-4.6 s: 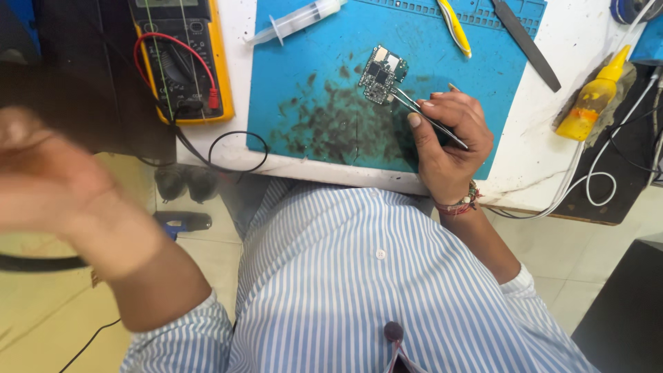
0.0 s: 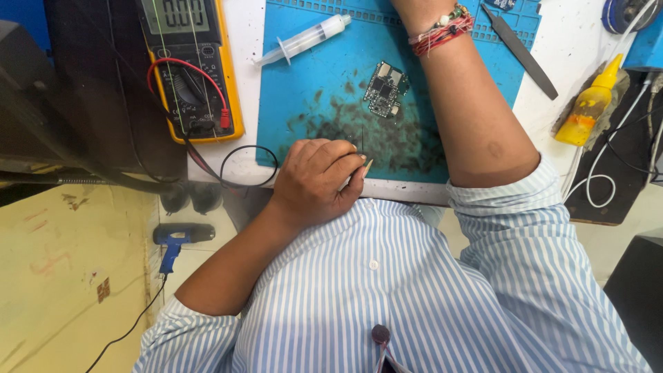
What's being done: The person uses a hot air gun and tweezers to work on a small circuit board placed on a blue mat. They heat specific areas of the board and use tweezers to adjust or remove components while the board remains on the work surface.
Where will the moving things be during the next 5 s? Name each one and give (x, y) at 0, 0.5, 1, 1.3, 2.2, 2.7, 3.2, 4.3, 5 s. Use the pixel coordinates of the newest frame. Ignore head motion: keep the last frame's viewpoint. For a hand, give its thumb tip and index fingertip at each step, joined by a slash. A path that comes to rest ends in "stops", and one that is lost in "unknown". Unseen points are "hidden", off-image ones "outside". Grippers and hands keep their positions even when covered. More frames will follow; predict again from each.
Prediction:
metal tweezers: hidden hidden (489, 6) (476, 110) (456, 127) (454, 125) (455, 125) (462, 126) (462, 89)
left hand: (362, 169)/(359, 160) (361, 169)/(357, 159) (359, 167)/(357, 150) (367, 144)/(358, 110) (374, 143)/(369, 108) (350, 80)/(339, 45) (325, 24)/outside (384, 139)/(376, 89) (383, 136)/(372, 84)

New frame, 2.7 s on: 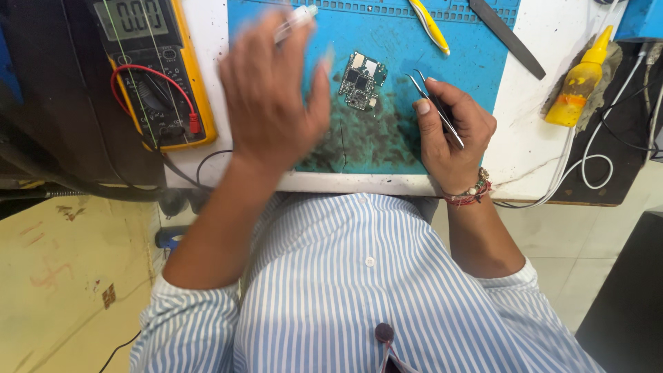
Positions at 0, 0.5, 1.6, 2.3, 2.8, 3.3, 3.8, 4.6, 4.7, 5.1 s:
metal tweezers: (437, 110) (438, 110) (446, 110) (443, 71) (433, 91) (431, 97) (428, 96) (427, 99) stops
left hand: (321, 70)/(303, 33) (287, 11)/outside (364, 130)/(350, 77) (363, 126)/(345, 72) (365, 125)/(344, 77) stops
right hand: (423, 99)/(431, 85) (425, 99)/(433, 85) (432, 98)/(439, 82) (418, 63)/(418, 58) (406, 89)/(410, 86) (403, 94)/(407, 89) (402, 96)/(407, 89) (398, 99)/(403, 93) stops

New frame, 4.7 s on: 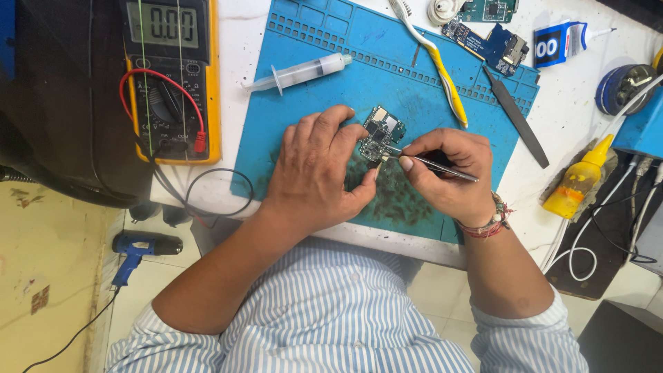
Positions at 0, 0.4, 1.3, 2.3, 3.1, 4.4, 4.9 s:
left hand: (371, 174)/(360, 133) (371, 174)/(359, 132) (370, 175)/(359, 135) (368, 170)/(383, 110) (369, 173)/(364, 138) stops
right hand: (406, 157)/(411, 153) (405, 158)/(410, 155) (406, 156)/(413, 153) (417, 151)/(422, 151) stops

